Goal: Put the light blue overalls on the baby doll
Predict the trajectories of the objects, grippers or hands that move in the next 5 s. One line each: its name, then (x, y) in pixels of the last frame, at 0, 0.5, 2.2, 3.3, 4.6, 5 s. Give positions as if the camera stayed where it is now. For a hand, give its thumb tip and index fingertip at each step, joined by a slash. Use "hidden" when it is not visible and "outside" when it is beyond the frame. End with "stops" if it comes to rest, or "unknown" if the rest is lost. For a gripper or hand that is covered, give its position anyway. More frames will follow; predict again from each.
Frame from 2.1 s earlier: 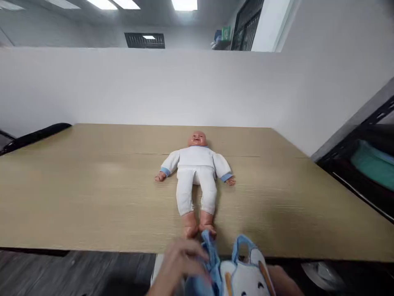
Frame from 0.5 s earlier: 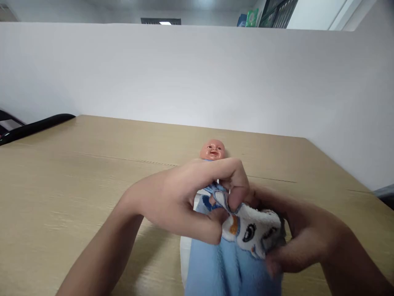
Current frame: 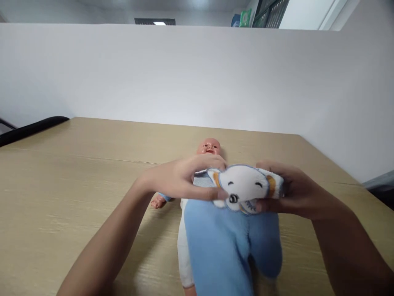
light blue overalls: (233, 226) (226, 221) (237, 248) (220, 274) (213, 295) (215, 272)
baby doll: (208, 174) (208, 174) (208, 174) (208, 174) (208, 174) (209, 182)
left hand: (223, 204)/(223, 186) (241, 195)/(234, 180) (195, 276)/(195, 251) (199, 260)/(199, 245) (187, 281)/(188, 254) (186, 255)/(190, 241)
right hand: (257, 210)/(254, 191) (243, 257)/(223, 216) unknown

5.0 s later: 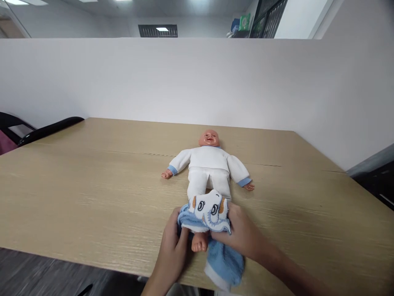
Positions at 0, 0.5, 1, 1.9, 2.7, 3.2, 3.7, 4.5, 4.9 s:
light blue overalls: (212, 229) (218, 219) (221, 221) (220, 226) (220, 220) (221, 218) (219, 209) (219, 205) (219, 227)
left hand: (190, 217)/(193, 210) (192, 218)/(195, 202) (226, 206)/(221, 179) (218, 225)/(222, 217) (210, 228)/(220, 219) (220, 214)/(220, 217) unknown
right hand: (215, 230)/(210, 223) (227, 210)/(219, 193) (235, 207)/(226, 191) (245, 234)/(239, 229) (239, 215)/(232, 215) (250, 233)/(230, 227) (247, 210)/(229, 210) (235, 197)/(228, 193) (229, 235)/(225, 225)

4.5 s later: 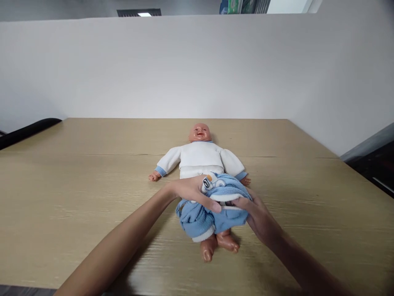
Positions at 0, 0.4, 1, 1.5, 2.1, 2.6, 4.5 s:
light blue overalls: (212, 207) (214, 229) (217, 240) (214, 225) (209, 223) (206, 204) (199, 196)
baby doll: (201, 169) (201, 169) (201, 169) (201, 172) (200, 172) (203, 175) (199, 181)
left hand: (219, 213)/(223, 204) (216, 228)/(225, 202) (214, 243)/(222, 207) (209, 237)/(223, 203) (202, 231)/(204, 207) (184, 185)/(186, 185) (181, 160)/(180, 172)
right hand: (229, 197)/(222, 192) (224, 239)/(220, 226) (235, 259)/(233, 241) (233, 238)/(234, 224) (233, 228)/(234, 223) (227, 186)/(224, 183) (222, 168)/(221, 170)

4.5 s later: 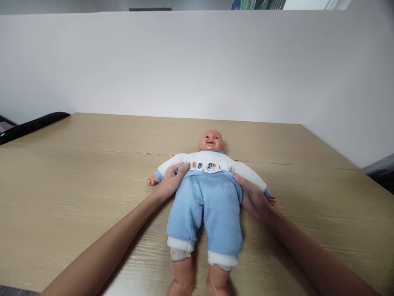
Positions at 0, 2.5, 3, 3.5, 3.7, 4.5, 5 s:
light blue overalls: (206, 204) (210, 196) (210, 199) (208, 204) (206, 204) stops
left hand: (189, 163)/(187, 175) (189, 172)/(193, 170) (185, 174)/(188, 173) (182, 167)/(183, 170) (182, 167)/(182, 169) (185, 165)/(183, 172) (179, 160)/(179, 161)

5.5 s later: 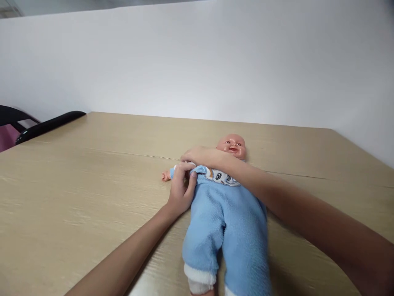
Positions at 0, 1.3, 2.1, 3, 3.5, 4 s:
left hand: (195, 172)/(197, 171) (189, 162)/(193, 170) unknown
right hand: (190, 166)/(187, 167) (201, 168)/(209, 171) (211, 165)/(218, 168) (218, 156)/(222, 159) (247, 173)/(252, 175) (292, 213)/(296, 194)

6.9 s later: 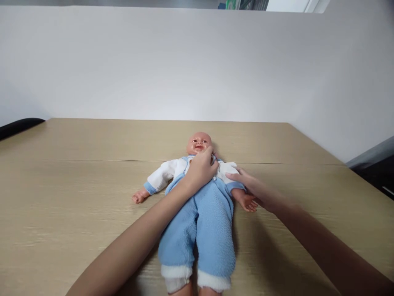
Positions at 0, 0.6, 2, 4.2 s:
light blue overalls: (199, 214) (198, 212) (207, 211) (205, 212)
left hand: (214, 161)/(218, 158) (219, 159)/(215, 159) (173, 176)/(174, 183) (232, 169)/(231, 159)

